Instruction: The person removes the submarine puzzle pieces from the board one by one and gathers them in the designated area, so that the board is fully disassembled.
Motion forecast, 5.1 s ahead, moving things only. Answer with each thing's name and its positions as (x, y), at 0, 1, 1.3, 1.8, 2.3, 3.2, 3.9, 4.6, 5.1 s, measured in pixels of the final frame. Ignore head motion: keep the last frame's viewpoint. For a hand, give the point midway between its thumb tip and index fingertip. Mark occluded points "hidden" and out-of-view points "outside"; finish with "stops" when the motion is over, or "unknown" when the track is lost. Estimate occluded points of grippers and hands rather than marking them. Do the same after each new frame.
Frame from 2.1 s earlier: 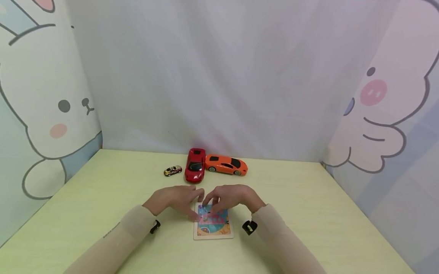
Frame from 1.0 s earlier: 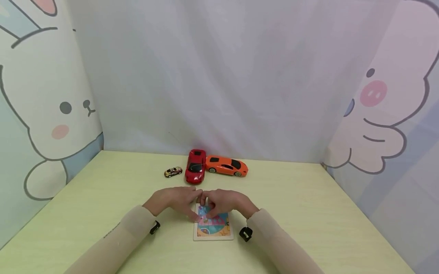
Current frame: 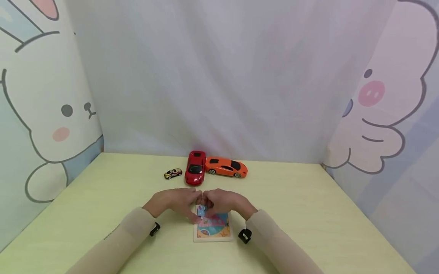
blue puzzle piece with purple mark: (202, 210) (226, 208) (233, 209) (237, 206) stops
right hand: (205, 213) (228, 206) (235, 207) (239, 205) (237, 204) (219, 212) (209, 217) stops

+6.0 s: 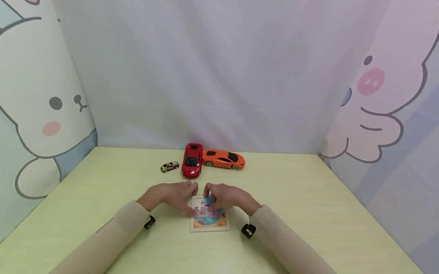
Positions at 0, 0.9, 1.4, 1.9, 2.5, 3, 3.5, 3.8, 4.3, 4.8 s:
blue puzzle piece with dark spot: (209, 201) (208, 201) (209, 199) (221, 199) (238, 196) (246, 197) (250, 197) stops
right hand: (206, 207) (207, 204) (211, 201) (224, 199) (243, 196) (250, 198) (254, 197) (255, 197) (251, 194) (239, 193)

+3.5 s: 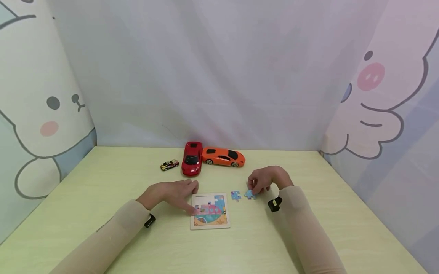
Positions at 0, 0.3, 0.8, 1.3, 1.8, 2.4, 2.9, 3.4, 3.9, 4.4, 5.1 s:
right hand: (255, 195) (255, 195) (251, 192) (239, 190) (226, 196) (220, 203) (220, 205) (219, 205) (218, 204) (219, 200) (224, 195)

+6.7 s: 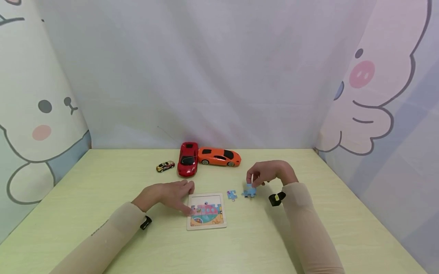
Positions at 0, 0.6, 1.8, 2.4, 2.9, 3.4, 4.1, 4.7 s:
light blue corner puzzle piece: (250, 189) (260, 192) (265, 194) stops
right hand: (253, 189) (262, 192) (265, 190) (253, 189) (235, 185) (216, 191) (202, 208) (202, 211)

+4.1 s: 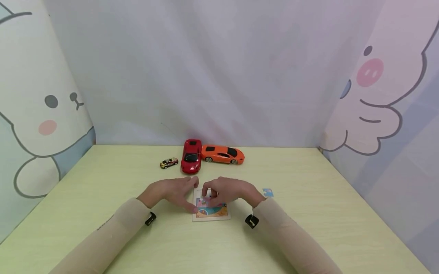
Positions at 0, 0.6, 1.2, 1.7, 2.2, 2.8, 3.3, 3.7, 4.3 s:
pink and blue puzzle piece: (202, 202) (202, 204) (202, 203) (203, 201) (212, 202) (228, 198) (235, 204) (237, 206) (239, 207)
right hand: (205, 205) (205, 208) (204, 207) (205, 204) (215, 200) (233, 198) (240, 202) (241, 204) (242, 206)

